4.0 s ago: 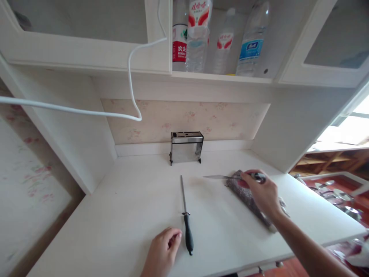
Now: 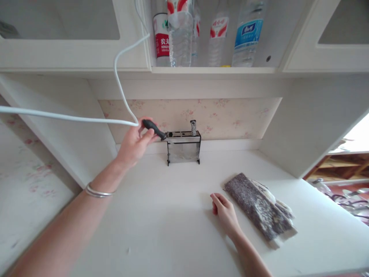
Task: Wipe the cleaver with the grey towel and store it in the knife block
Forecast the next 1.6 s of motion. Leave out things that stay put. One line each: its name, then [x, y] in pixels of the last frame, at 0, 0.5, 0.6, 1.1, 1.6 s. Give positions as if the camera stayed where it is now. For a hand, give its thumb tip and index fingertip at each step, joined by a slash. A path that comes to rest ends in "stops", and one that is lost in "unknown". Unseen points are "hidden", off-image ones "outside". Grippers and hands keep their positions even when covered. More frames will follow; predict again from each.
black-handled honing steel: [164, 137] [176, 110] [177, 108] [176, 106] [180, 108]
left hand: [154, 130]/[152, 120] [175, 96]/[174, 86] [176, 94]/[175, 85] [175, 92]/[174, 86] [178, 94]/[178, 85]
right hand: [213, 195]/[211, 202] [208, 197]/[205, 203] [207, 197]/[205, 203] [206, 198]/[204, 204] [205, 201]/[203, 206]

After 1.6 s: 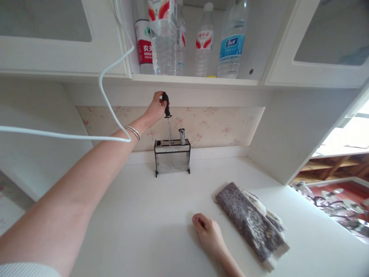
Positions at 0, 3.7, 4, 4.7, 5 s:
black-handled honing steel: [168, 116] [217, 141] stops
black and steel knife block: [172, 158] [216, 157] stops
left hand: [165, 102]/[165, 93] [200, 169]/[201, 155] [174, 191]/[179, 186] [156, 206]/[162, 209] [157, 208]/[159, 215]
right hand: [195, 218]/[193, 224] [230, 153]/[239, 147] [237, 199]/[234, 194] [169, 205]/[171, 205] [154, 210]/[155, 212]

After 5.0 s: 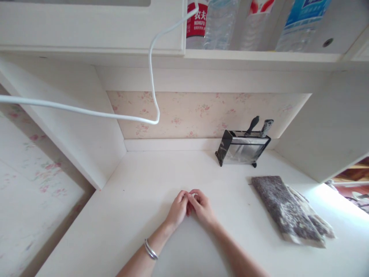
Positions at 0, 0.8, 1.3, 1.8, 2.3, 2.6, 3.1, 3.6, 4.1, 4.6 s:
left hand: [190, 193]/[191, 200] [193, 198]/[193, 194] [194, 200]/[196, 200] [194, 201]/[196, 201] stops

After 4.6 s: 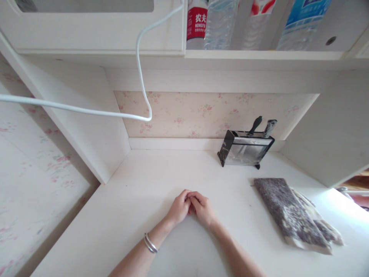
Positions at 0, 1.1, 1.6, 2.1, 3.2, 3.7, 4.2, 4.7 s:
steel cleaver with mottled handle: [270, 129] [270, 129] [270, 129] [260, 124] [211, 128] stops
black-handled honing steel: [252, 132] [252, 132] [252, 132] [240, 126] [198, 131] [199, 130] [199, 105] [196, 107]
black and steel knife block: [246, 150] hidden [248, 149] [236, 145] [197, 149] stops

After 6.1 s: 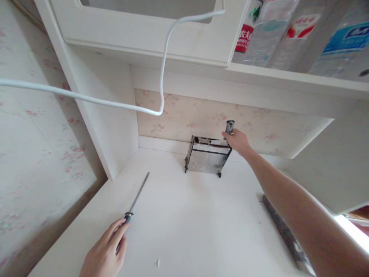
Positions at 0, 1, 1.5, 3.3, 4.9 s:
steel cleaver with mottled handle: [229, 135] [188, 180] [160, 211] [156, 214] [156, 214]
black-handled honing steel: [129, 214] [128, 217] [127, 221] [130, 218] [130, 218]
black and steel knife block: [208, 157] [208, 157] [208, 157] [208, 157] [167, 148]
left hand: [124, 236]/[129, 225] [124, 229]/[122, 222] [119, 234]/[125, 224] [157, 203]/[155, 202] [147, 139]/[149, 137]

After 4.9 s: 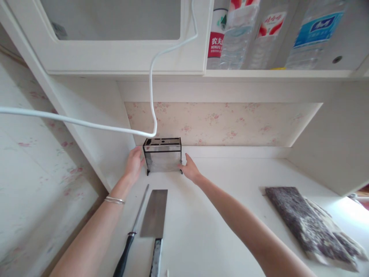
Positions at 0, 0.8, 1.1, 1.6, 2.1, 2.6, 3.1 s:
grey patterned towel: [311, 228] [263, 226] [248, 225] [199, 231] [192, 231] [189, 230] [188, 229]
left hand: [142, 151]/[144, 149] [158, 261]/[156, 248] [158, 258]/[156, 248] [157, 245]/[155, 237] [157, 244]/[155, 236] [155, 242]/[153, 238] [131, 242]/[131, 229]

